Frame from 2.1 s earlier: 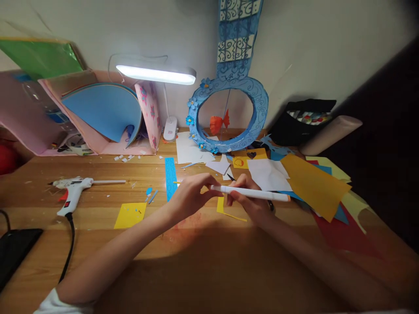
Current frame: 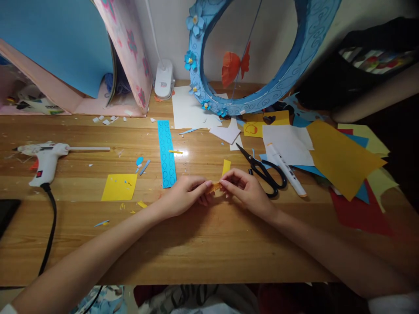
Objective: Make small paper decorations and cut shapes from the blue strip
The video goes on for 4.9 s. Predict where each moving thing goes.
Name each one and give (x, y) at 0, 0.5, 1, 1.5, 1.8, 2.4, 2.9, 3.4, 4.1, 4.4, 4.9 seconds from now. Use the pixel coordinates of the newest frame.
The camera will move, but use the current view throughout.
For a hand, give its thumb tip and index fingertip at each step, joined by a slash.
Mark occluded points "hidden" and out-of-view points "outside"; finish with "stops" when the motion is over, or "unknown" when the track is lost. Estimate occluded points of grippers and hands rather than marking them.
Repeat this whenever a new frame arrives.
left hand: (214, 183)/(212, 199) (216, 194)/(214, 188) (213, 186)/(210, 196) (211, 183)/(214, 180) (211, 184)/(214, 182) (209, 186)/(213, 185) (208, 179)/(211, 190) (216, 189)/(212, 203) (219, 190)/(211, 207) (218, 190)/(210, 206) (218, 196)/(214, 204)
right hand: (220, 182)/(222, 185) (219, 182)/(223, 186) (220, 187)/(220, 183) (224, 181)/(222, 179) (227, 182)/(223, 182) (227, 184)/(225, 184) (226, 187)/(225, 188) (225, 193)/(222, 195) (225, 194)/(222, 195) (228, 186)/(222, 183) (221, 192)/(221, 196)

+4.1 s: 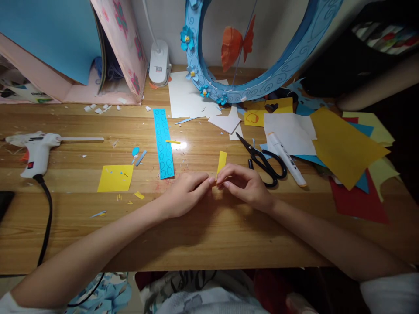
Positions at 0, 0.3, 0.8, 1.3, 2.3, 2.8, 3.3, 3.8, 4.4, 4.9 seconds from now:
black scissors: (262, 160) (262, 160) (262, 160) (262, 160) (262, 160) (258, 161) (264, 149) (205, 183) stops
small orange-yellow paper piece: (215, 182) (220, 181) (216, 184) (216, 184) (216, 179) (208, 170) (202, 164) (185, 151) (185, 154) (184, 156)
left hand: (217, 180)/(209, 197) (216, 181)/(208, 196) (216, 186)/(212, 195) (215, 184)/(211, 197) (216, 183)/(211, 196) (206, 172)/(211, 182) (201, 163)/(202, 180) (187, 148)/(185, 166) (185, 151)/(180, 169) (185, 152)/(178, 170)
right hand: (223, 184)/(220, 185) (226, 176)/(220, 173) (219, 182)/(219, 186) (219, 180)/(221, 185) (226, 171)/(223, 184) (267, 174)/(263, 164) (245, 155)/(249, 157) (219, 162)/(193, 191) (220, 173)/(203, 199) (220, 175)/(203, 198)

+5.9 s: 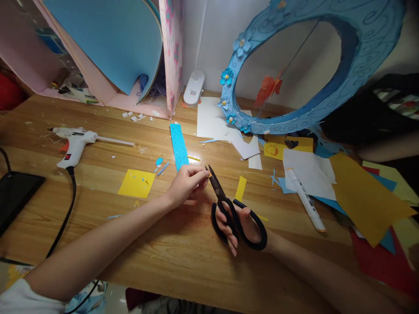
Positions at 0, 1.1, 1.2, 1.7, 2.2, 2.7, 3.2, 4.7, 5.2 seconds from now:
right hand: (247, 208)/(221, 223) (250, 215)/(222, 227) (248, 215)/(222, 227) (246, 215)/(224, 226) (255, 213)/(224, 225) (251, 216)/(223, 227) (246, 216)/(223, 226) (248, 216)/(222, 228) (241, 217)/(223, 226)

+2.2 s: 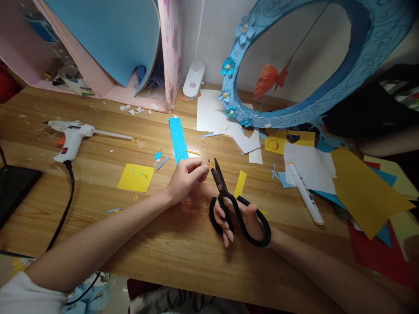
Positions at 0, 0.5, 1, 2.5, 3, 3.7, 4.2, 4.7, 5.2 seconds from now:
right hand: (255, 206)/(223, 218) (251, 209)/(222, 220) (245, 209)/(222, 220) (247, 209)/(222, 221) (241, 211)/(223, 220) (250, 207)/(222, 219) (246, 207)/(222, 219) (242, 210)/(221, 219) (249, 206)/(221, 219)

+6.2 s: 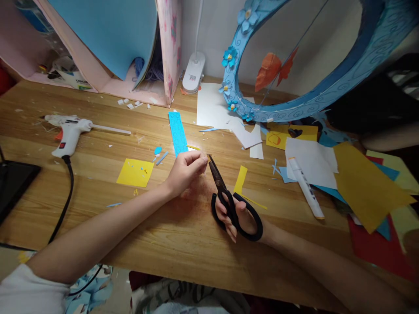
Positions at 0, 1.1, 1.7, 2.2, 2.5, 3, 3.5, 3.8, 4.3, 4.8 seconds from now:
black scissors: (228, 200) (228, 200) (230, 201) (228, 200) (228, 201) (230, 200) (228, 194) (221, 186) stops
small orange-yellow paper piece: (209, 157) (211, 158) (209, 158) (209, 157) (209, 157) (209, 158) (208, 157) (201, 149) (202, 152) (202, 152)
left hand: (211, 157)/(199, 172) (213, 157)/(200, 173) (212, 156)/(200, 172) (211, 157)/(201, 173) (210, 156)/(200, 172) (210, 156)/(200, 172) (210, 155)/(200, 170) (201, 147)/(193, 162) (204, 150)/(191, 165) (205, 152)/(192, 168)
right hand: (242, 203)/(221, 215) (240, 203)/(222, 215) (249, 201)/(220, 215) (241, 202)/(220, 216) (237, 203)/(222, 215) (247, 198)/(221, 213) (245, 192)/(219, 209) (231, 174)/(209, 198) (230, 175)/(209, 201) (233, 176)/(212, 203)

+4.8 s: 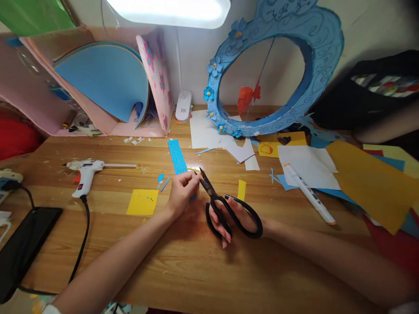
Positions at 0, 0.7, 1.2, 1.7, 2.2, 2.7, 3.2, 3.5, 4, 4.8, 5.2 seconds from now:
right hand: (229, 195)/(216, 223) (234, 198)/(220, 220) (238, 198)/(221, 220) (238, 203)/(219, 221) (239, 200)/(219, 222) (232, 206)/(219, 223) (234, 207)/(220, 223) (239, 202)/(219, 223) (238, 204)/(219, 222) (240, 204)/(221, 223) (237, 207)/(221, 222)

